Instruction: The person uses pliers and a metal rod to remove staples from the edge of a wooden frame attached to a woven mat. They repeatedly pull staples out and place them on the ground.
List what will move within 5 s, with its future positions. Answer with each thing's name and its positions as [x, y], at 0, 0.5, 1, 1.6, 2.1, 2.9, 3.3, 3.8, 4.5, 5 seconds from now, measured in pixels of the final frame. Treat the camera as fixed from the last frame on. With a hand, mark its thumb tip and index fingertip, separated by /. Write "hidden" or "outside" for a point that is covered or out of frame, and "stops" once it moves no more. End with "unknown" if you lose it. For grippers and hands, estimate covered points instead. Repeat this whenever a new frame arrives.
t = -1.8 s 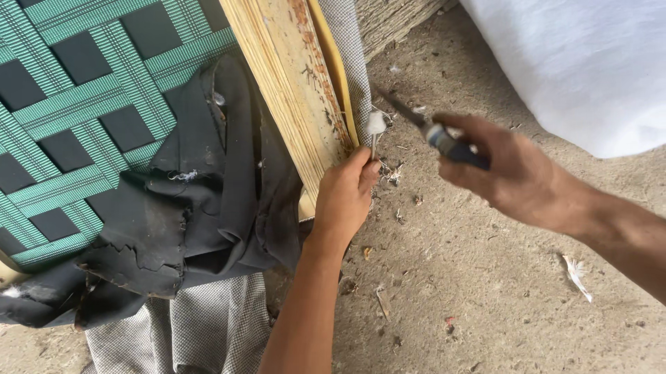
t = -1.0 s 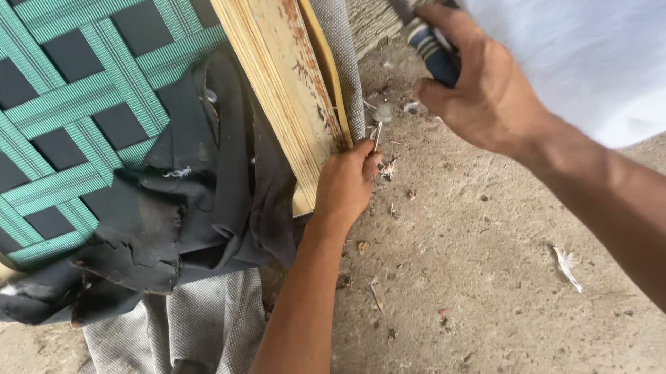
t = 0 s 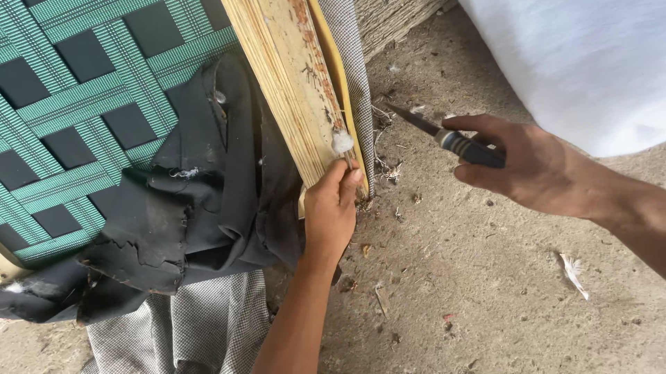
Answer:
needle-nose pliers with blue-grey handles: [445, 138] [403, 134] [407, 98] [427, 105] [490, 97] [541, 185] [518, 192] [507, 203] [496, 237] [518, 223]
metal rod with whitish knob: [349, 164] [352, 166] [369, 154] [394, 146] [409, 141] [461, 211] [443, 191] [433, 201] [438, 215] [432, 213]
left hand: [357, 169]/[353, 168] [364, 172]/[363, 171] [376, 166]/[368, 166] [395, 159]/[391, 158] [400, 159]/[399, 158] [440, 224]/[448, 208] [437, 198]/[440, 186] [439, 208]/[432, 204] [437, 223]/[431, 221] [431, 218]/[421, 215]
right hand: [457, 177]/[455, 135] [416, 170]/[413, 120] [432, 121]/[400, 72] [448, 122]/[423, 72] [493, 132]/[494, 88] [541, 221]/[546, 186] [520, 226]/[527, 197] [511, 237]/[517, 205] [488, 262]/[510, 220] [487, 253]/[499, 213]

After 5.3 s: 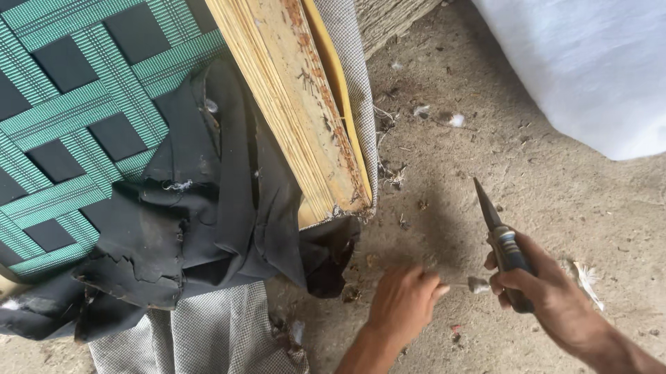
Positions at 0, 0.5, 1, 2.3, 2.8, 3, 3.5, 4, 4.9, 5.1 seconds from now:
needle-nose pliers with blue-grey handles: [503, 239] [428, 259] [418, 231] [421, 233] [442, 242] [431, 236] [437, 216] [448, 244] [429, 239] [427, 243]
metal rod with whitish knob: [443, 285] [334, 253] [341, 247] [340, 247] [342, 246] [344, 248] [348, 247] [335, 232] stops
left hand: [444, 283]/[432, 282] [345, 249]/[353, 268] [350, 249]/[357, 267] [351, 241]/[359, 258] [353, 242]/[362, 263] [356, 245]/[364, 263] [358, 247]/[368, 263] [347, 225]/[350, 242] [339, 231]/[352, 241] [341, 232]/[352, 243]
right hand: [496, 278]/[491, 246] [450, 292]/[422, 268] [435, 269]/[410, 241] [426, 248]/[433, 251] [452, 274]/[450, 269] [434, 266]/[445, 270] [438, 230]/[450, 246] [456, 253]/[458, 252] [428, 249]/[426, 263] [430, 249]/[425, 266]

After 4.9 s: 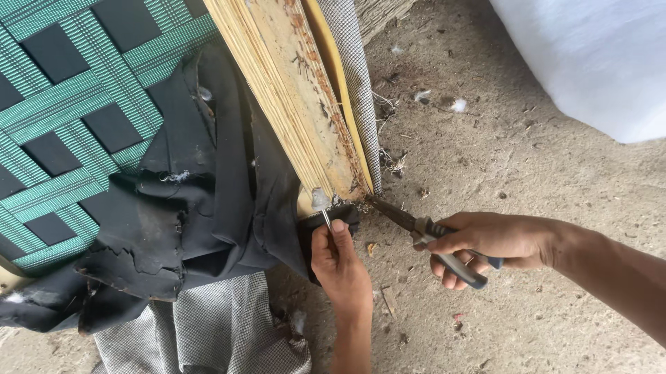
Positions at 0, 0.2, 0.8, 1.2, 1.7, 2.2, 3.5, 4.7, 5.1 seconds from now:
needle-nose pliers with blue-grey handles: [427, 231] [425, 235] [456, 279] [451, 284] [453, 287] [451, 283] [422, 224] [472, 264] [470, 264]
metal rod with whitish knob: [329, 223] [328, 223] [321, 215] [333, 173] [333, 170] [326, 165] [353, 252] [332, 168] [340, 163]
left hand: [335, 224]/[349, 234] [337, 225]/[349, 236] [328, 220]/[338, 213] [338, 169]/[338, 164] [337, 166]/[343, 165] [326, 162]/[333, 159] [347, 241]/[361, 240] [335, 163]/[335, 157] [344, 160]/[346, 162]
right hand: [425, 241]/[423, 255] [427, 242]/[422, 259] [461, 304]/[465, 300] [455, 310]/[456, 300] [458, 311]/[451, 291] [459, 308]/[457, 297] [421, 243]/[432, 253] [482, 284]/[473, 271] [478, 285]/[464, 261]

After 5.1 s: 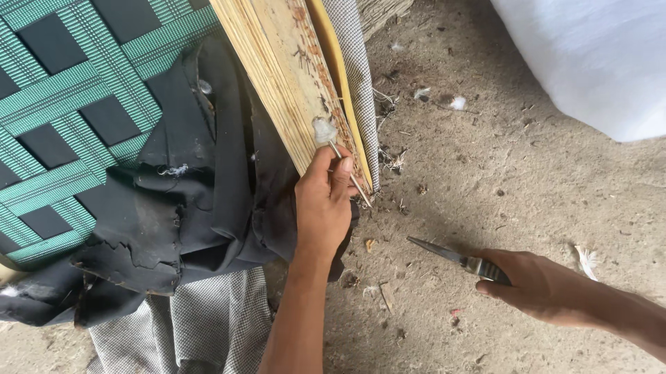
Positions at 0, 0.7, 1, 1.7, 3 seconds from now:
metal rod with whitish knob: [344, 163] [342, 166] [342, 169] [334, 174] [335, 170]
left hand: [349, 159]/[350, 161] [344, 157]/[343, 156] [346, 166]/[344, 160] [339, 168]/[340, 166] [335, 165]/[338, 162]

